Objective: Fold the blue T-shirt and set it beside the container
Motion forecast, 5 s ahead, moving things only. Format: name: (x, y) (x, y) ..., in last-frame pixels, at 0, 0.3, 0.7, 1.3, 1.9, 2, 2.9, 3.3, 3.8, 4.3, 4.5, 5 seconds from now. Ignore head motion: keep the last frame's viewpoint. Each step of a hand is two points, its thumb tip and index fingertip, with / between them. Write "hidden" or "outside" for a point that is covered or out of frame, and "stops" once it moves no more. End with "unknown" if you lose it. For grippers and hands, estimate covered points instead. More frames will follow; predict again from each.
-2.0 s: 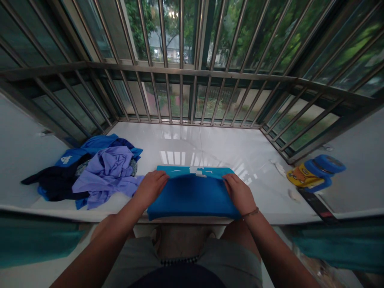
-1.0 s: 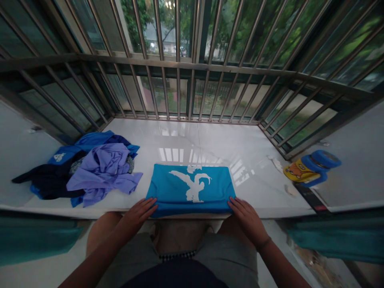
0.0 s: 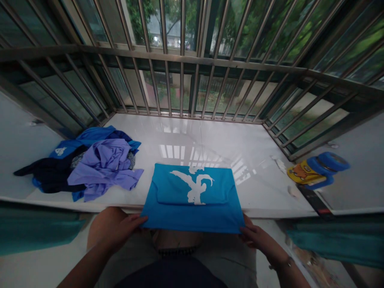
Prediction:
blue T-shirt with white print: (193, 197) (194, 192) (194, 186) (193, 186) (205, 185) (209, 186) (191, 185) stops
left hand: (149, 217)/(147, 224) (146, 192)/(154, 202) (162, 192)/(160, 184) (156, 185)/(153, 188) (166, 185)/(165, 184) (171, 187)/(171, 186) (172, 181)/(174, 181) (170, 178)/(174, 176) (171, 172)/(169, 173) (171, 179)/(167, 186) (174, 181)/(169, 185) (173, 181)/(176, 173)

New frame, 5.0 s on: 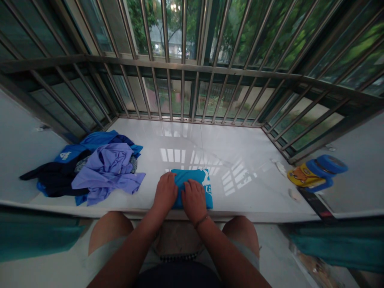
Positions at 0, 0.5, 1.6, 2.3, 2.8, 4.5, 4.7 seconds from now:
blue T-shirt with white print: (191, 188) (193, 188) (261, 168) stops
purple T-shirt: (109, 171) (109, 171) (109, 171) (109, 171) (109, 171) outside outside
left hand: (175, 185)/(178, 176) (180, 179)/(177, 169) (176, 184)/(172, 175) (174, 185)/(173, 177) (173, 185)/(174, 177) (168, 274)/(157, 278) (150, 245)/(137, 252)
right hand: (182, 191)/(183, 185) (174, 209)/(180, 187) (260, 182)/(255, 172) (207, 213)/(208, 199) (208, 220)/(203, 201) (186, 268)/(182, 257) (180, 285)/(176, 272)

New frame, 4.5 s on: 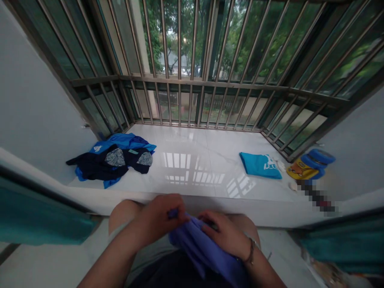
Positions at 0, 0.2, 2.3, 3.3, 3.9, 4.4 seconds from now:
purple T-shirt: (204, 250) (197, 237) (196, 179) (200, 188) (202, 184) (201, 185)
left hand: (189, 218)/(181, 221) (177, 191)/(168, 198) (233, 153)/(239, 150) (185, 175)/(185, 168) (182, 179)/(183, 172) (186, 182)/(184, 172)
right hand: (199, 227)/(195, 224) (196, 234)/(192, 230) unknown

